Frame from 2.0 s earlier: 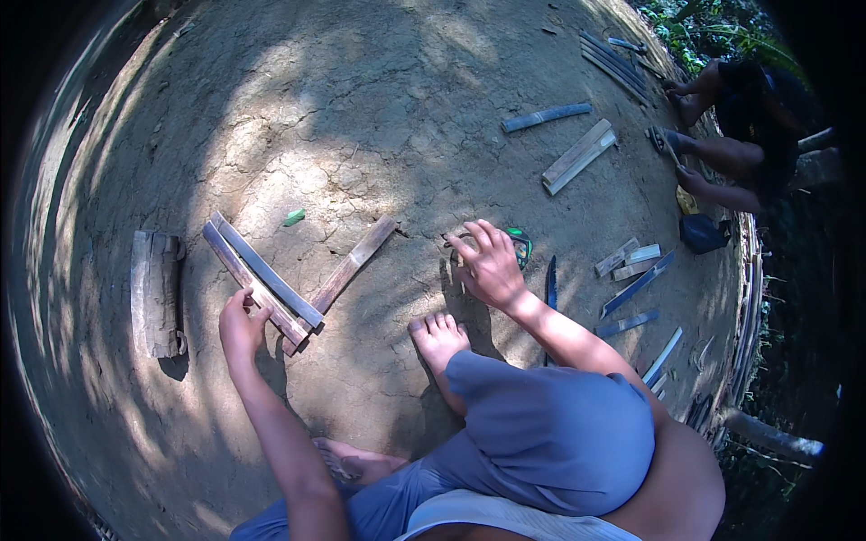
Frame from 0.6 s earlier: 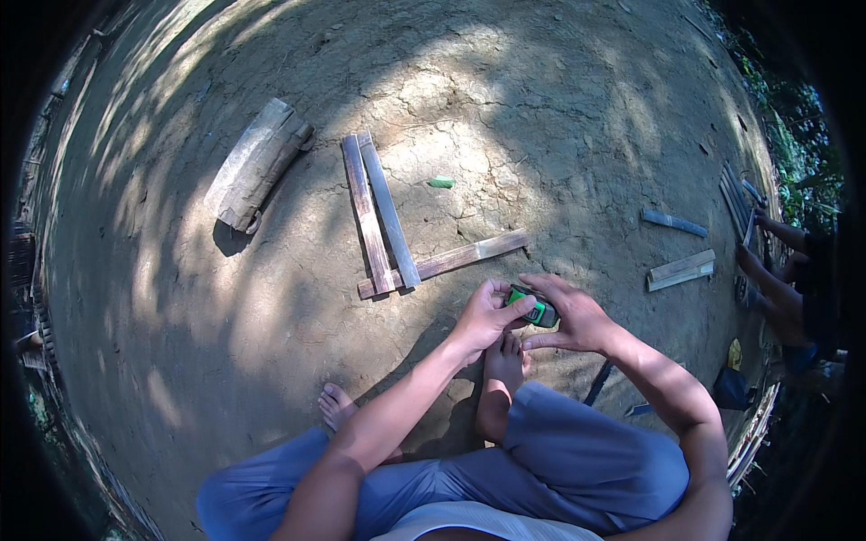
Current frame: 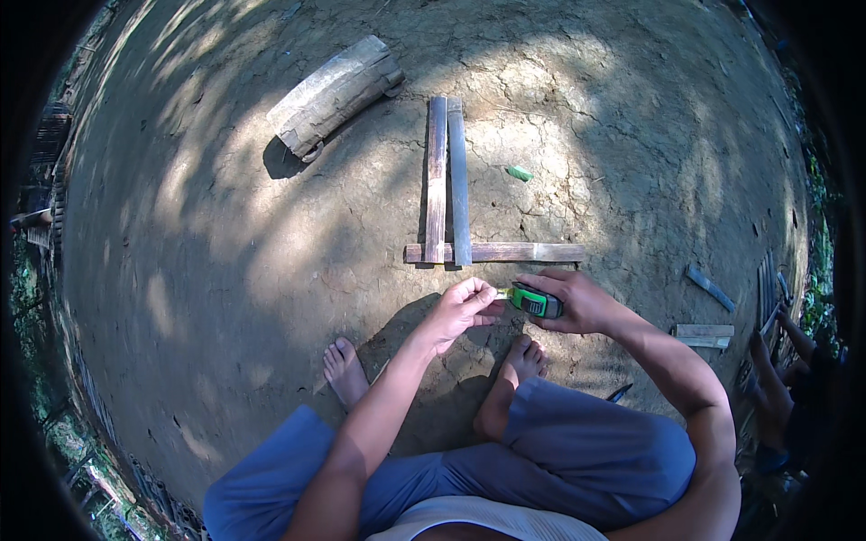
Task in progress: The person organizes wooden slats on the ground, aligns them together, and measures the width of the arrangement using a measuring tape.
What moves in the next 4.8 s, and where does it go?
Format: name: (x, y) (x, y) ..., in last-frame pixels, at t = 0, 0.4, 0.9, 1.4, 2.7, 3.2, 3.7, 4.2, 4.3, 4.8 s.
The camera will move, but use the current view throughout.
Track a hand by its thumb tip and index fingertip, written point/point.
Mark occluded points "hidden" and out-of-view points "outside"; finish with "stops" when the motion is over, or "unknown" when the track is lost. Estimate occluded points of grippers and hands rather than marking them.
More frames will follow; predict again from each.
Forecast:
green and black tape measure: (534, 302) (550, 300) (593, 340) (604, 348) stops
tan bamboo slat: (704, 330) (704, 330) (704, 330) (703, 336) (492, 181) (483, 183) (485, 185) (483, 181) stops
left hand: (490, 292)/(494, 293) (453, 297)/(450, 294) (530, 318)/(531, 307) (545, 320)/(543, 310) (453, 220)/(434, 221) (457, 218)/(439, 221) (469, 220)/(450, 222) (467, 223)/(449, 223) (467, 222)/(449, 222) (463, 220)/(443, 216)
right hand: (537, 323)/(520, 277) (551, 327)/(542, 276) (579, 360)/(591, 327) (677, 329)/(687, 344) (477, 226)/(485, 232) (471, 224)/(476, 226) (480, 223)/(484, 227) (479, 220)/(482, 221) (479, 219)/(482, 220) (474, 215)/(478, 216)

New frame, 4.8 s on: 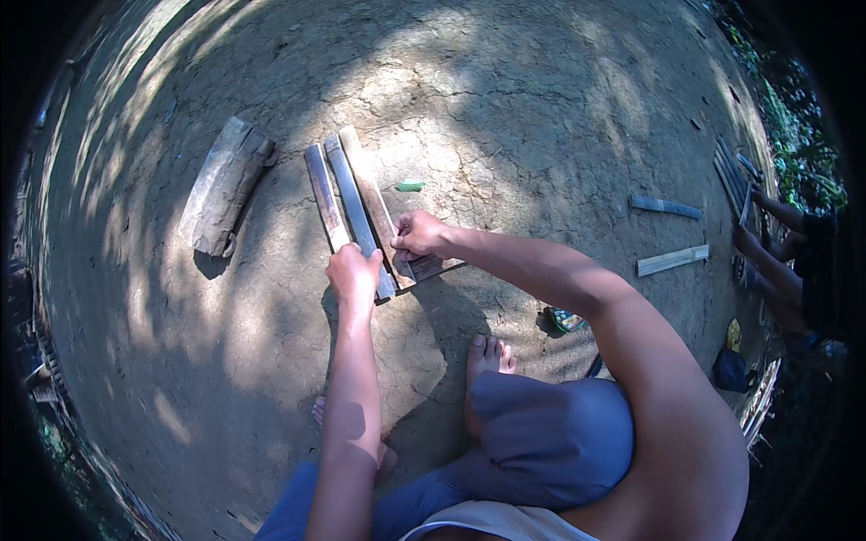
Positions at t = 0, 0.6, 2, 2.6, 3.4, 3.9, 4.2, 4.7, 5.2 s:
wide blue-gray bamboo slat with pale underside: (673, 260) (674, 255) (400, 198) stops
left hand: (376, 254)/(358, 257) (361, 267)/(342, 261) (355, 274)/(344, 273) (357, 268)/(343, 272) (352, 260)/(347, 261) (343, 264)/(340, 265) (329, 260)/(328, 269) (300, 232)/(295, 252) (286, 252)/(285, 264)
right hand: (386, 243)/(391, 242) (641, 232)/(658, 235) (419, 239)/(418, 228) (419, 235)/(418, 224) (422, 228)/(429, 211) (379, 231)/(386, 212) (410, 249)/(412, 229) (556, 413)/(556, 410) (641, 388)/(657, 396)

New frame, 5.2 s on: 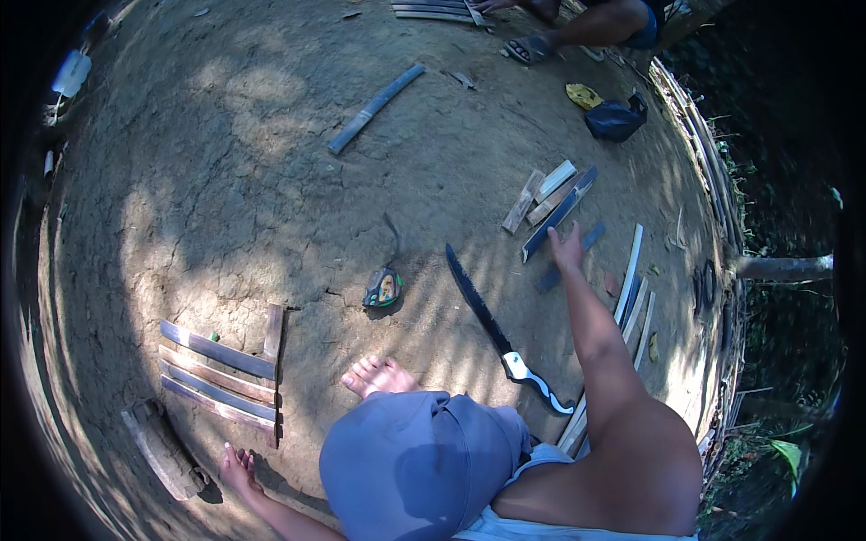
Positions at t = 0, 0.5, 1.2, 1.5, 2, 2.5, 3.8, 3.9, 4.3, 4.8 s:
short brown bamboo slat with dark back: (559, 214) (569, 234) (467, 145) (249, 415) (262, 421) (263, 413) (280, 414) (289, 415) (297, 408) (240, 369)
left hand: (225, 441)/(235, 446) (230, 448)/(238, 452) (234, 449)/(242, 450) (257, 451)/(261, 441) (287, 445)/(286, 442) (284, 446)/(282, 441) (298, 451)/(296, 447) (305, 450)/(303, 447) (309, 448)/(308, 448) (242, 407)/(246, 406)
right hand: (551, 232)/(575, 220) (560, 231)/(579, 225) (503, 174)/(502, 164) (307, 345)/(290, 332) (290, 358)/(259, 351) (294, 341)/(264, 331) (309, 342)/(278, 335) (317, 343)/(288, 337) (322, 336)/(297, 328) (248, 345)/(246, 326)

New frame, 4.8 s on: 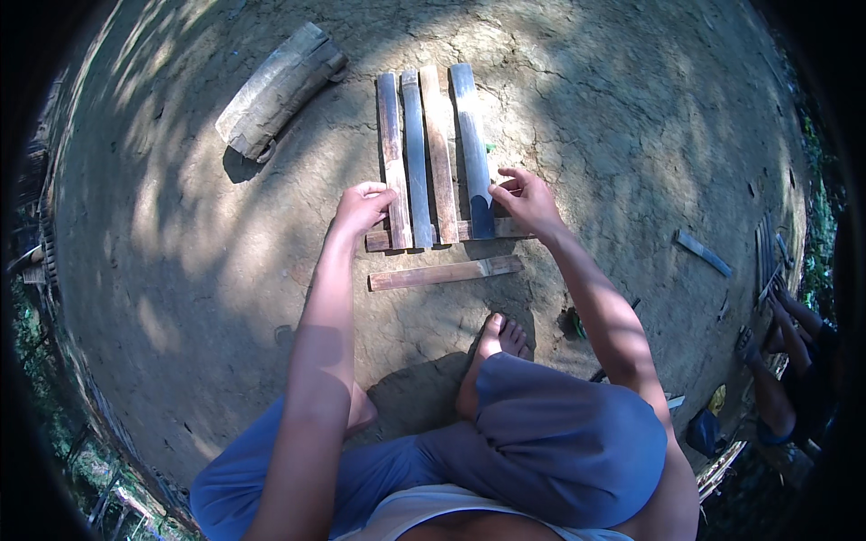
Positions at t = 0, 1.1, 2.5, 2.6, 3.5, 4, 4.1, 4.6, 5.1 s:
purplish-brown bamboo slat: (392, 161) (349, 144) (365, 150) (373, 150) (364, 131) (376, 126) (380, 124) (380, 130) (391, 128)
narrow blue-gray bamboo slat: (415, 160) (359, 147) (379, 150) (388, 152) (399, 143) (418, 137) stops
tan bamboo slat: (438, 154) (376, 158) (397, 167) (403, 166) (439, 127) (440, 127) (441, 126) (446, 125) (450, 131)
wide blue-gray bamboo slat with pale underside: (472, 151) (396, 166) (420, 177) (427, 177) (461, 131) (461, 132) (462, 131) (467, 131) (480, 130)
long brown bamboo slat: (460, 231) (481, 220) (659, 284) stops
left hand: (395, 191)/(392, 192) (397, 204)/(392, 187) (422, 227)/(416, 202) (426, 228)/(419, 203) (413, 166)/(406, 166) (420, 170)/(405, 160) (420, 172)/(405, 162) (426, 171)/(409, 166) (405, 157)/(386, 156)
right hand: (489, 191)/(499, 178) (526, 237)/(526, 212) (435, 203)/(441, 178) (431, 203)/(438, 179) (444, 156)/(461, 138) (446, 156)/(462, 138) (449, 156)/(465, 139) (453, 155)/(468, 137) (483, 141)/(491, 126)

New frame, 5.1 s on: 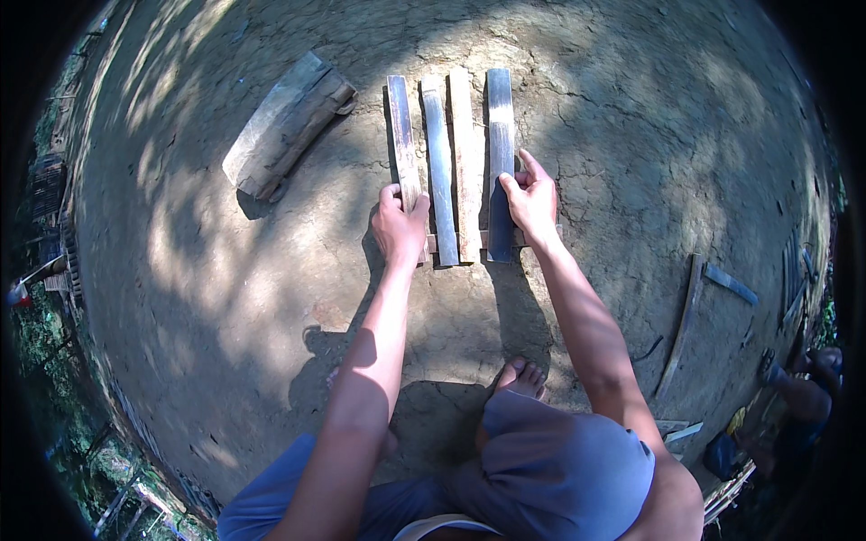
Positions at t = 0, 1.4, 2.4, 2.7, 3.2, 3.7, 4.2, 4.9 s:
narrow blue-gray bamboo slat: (440, 170) (441, 168) (709, 344) (724, 351) stops
long brown bamboo slat: (683, 325) (683, 314) (683, 327) (684, 310) (694, 279) (455, 149) (446, 159) (443, 160)
left hand: (422, 194)/(403, 191) (434, 198)/(418, 203) (500, 262)/(491, 257) (420, 223)/(409, 222) (422, 221)/(408, 209) (423, 222)/(415, 212) (423, 232)/(409, 213) (426, 265)/(411, 213)
right hand: (504, 174)/(513, 155) (665, 347)/(685, 334) (679, 340)/(677, 334) (676, 325)/(701, 315) (685, 277)/(698, 255) (451, 111)/(467, 104) (439, 128)/(451, 119) (436, 151)/(445, 136)

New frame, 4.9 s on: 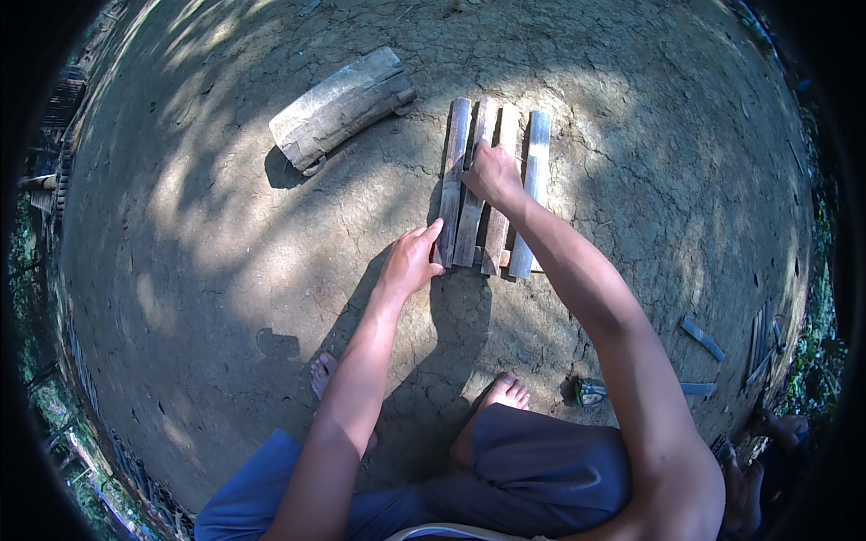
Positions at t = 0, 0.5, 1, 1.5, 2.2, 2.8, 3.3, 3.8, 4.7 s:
green and black tape measure: (589, 392) (589, 392) (589, 392) (589, 392) (589, 392) (585, 376) (592, 329) (632, 269) (610, 290)
left hand: (440, 272)/(438, 221) (442, 272)/(438, 222) (461, 272)/(465, 233) (462, 274)/(466, 233) (564, 363)/(582, 342) (571, 367)/(574, 354) (482, 298)/(477, 299) (420, 237)/(422, 241) (522, 267)/(516, 257)
right hand: (473, 172)/(483, 161) (461, 176)/(477, 156) (498, 184)/(509, 163) (506, 181)/(511, 159) (520, 449)/(516, 443) (570, 394)/(591, 358) (577, 337)/(595, 328) (622, 266)/(621, 255) (593, 307)/(607, 263)

